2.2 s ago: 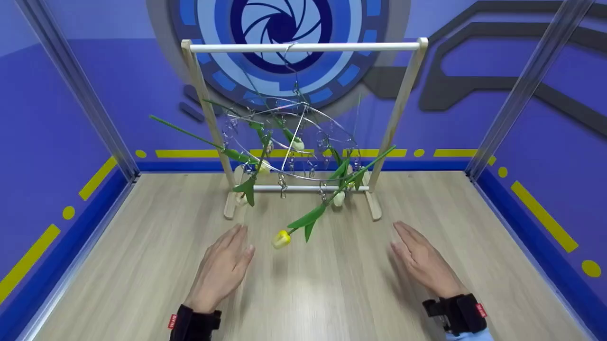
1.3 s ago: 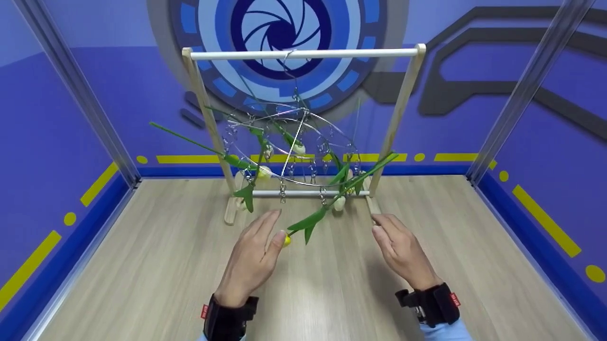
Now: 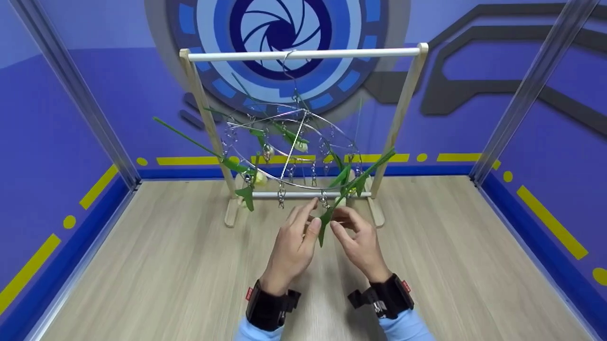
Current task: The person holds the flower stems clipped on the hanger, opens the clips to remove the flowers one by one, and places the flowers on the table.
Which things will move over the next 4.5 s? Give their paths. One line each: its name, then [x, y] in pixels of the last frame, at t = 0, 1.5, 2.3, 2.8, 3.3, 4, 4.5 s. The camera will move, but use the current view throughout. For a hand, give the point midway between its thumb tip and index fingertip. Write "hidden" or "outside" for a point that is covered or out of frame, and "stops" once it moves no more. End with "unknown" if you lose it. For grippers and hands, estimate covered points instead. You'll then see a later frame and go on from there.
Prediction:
pale yellow tulip: [330, 212] [337, 216] [343, 215] stops
left hand: [321, 212] [326, 207] [317, 200] [328, 208] stops
right hand: [335, 218] [344, 215] [347, 212] [346, 214] [344, 215] [346, 224] [347, 226]

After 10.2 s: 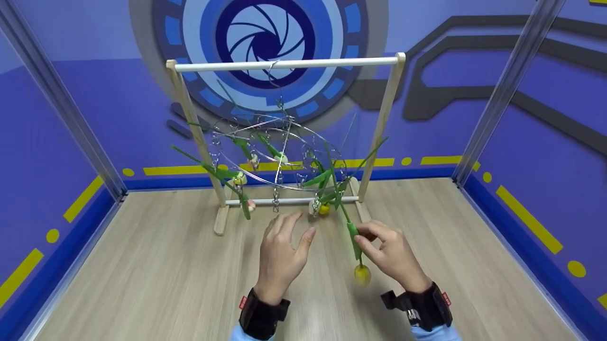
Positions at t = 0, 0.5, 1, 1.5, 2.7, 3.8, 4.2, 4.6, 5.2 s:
pale yellow tulip: [352, 228] [374, 231] [390, 228] [409, 223] [406, 242] [403, 254] [402, 254] [403, 255] [407, 263]
left hand: [312, 224] [316, 230] [325, 236] [328, 239] [333, 245] stops
right hand: [357, 238] [378, 243] [393, 241] [413, 237] [408, 249] [408, 261] [407, 262] [408, 261] [407, 254]

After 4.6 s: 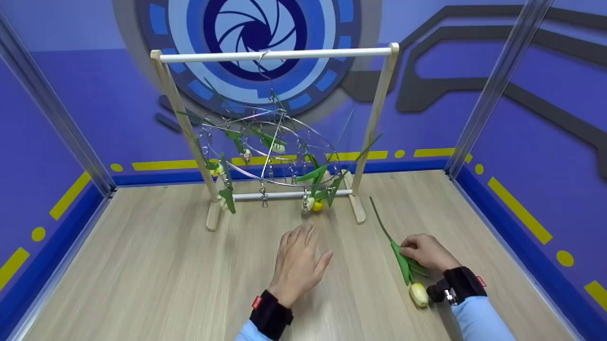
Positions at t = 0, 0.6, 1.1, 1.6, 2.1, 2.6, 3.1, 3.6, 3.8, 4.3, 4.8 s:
bright yellow tulip: [337, 182] [337, 182] [337, 182] [337, 182] [337, 182] [337, 182] [337, 182] [339, 187] [339, 191] [341, 201] [341, 208]
left hand: [328, 242] [326, 240] [323, 238] [321, 237] [320, 231] [327, 207] [329, 193] [320, 196] [312, 195] [300, 201] [302, 212]
right hand: [401, 254] [400, 246] [381, 240] [372, 226] [364, 207] [360, 192] [352, 184] [343, 186] [342, 191] [344, 202] [345, 209]

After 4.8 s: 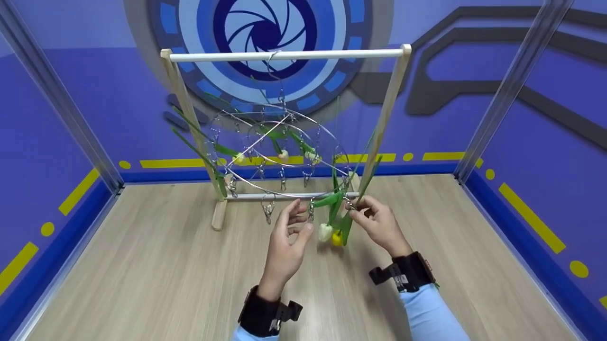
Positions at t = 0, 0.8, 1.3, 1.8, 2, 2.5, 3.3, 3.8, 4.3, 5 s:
bright yellow tulip: [350, 212] [345, 222] [347, 226] [346, 229] stops
left hand: [309, 215] [320, 223] [325, 223] [331, 214] [334, 214] [334, 217] [332, 219] stops
right hand: [352, 213] [349, 222] [349, 224] [348, 224] [346, 225] [344, 228] [345, 242] stops

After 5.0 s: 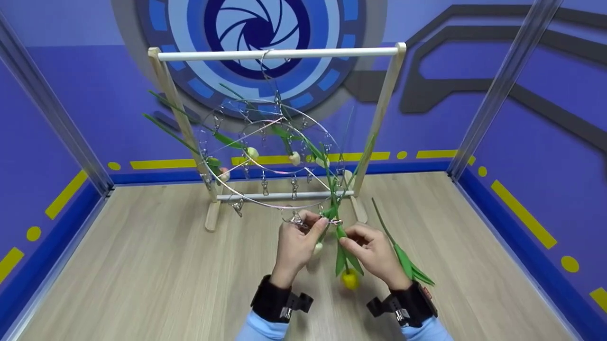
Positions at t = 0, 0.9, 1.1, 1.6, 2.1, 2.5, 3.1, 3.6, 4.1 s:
bright yellow tulip: [340, 232] [342, 231] [342, 230] [343, 230] [343, 230] [345, 230] [347, 230] [351, 228] [361, 222]
left hand: [329, 224] [329, 225] [328, 225] [328, 225] [328, 225] [327, 225] [325, 221] [322, 215] [320, 214]
right hand: [343, 242] [344, 241] [346, 241] [347, 241] [347, 242] [347, 240] [349, 240] [353, 239] [363, 232]

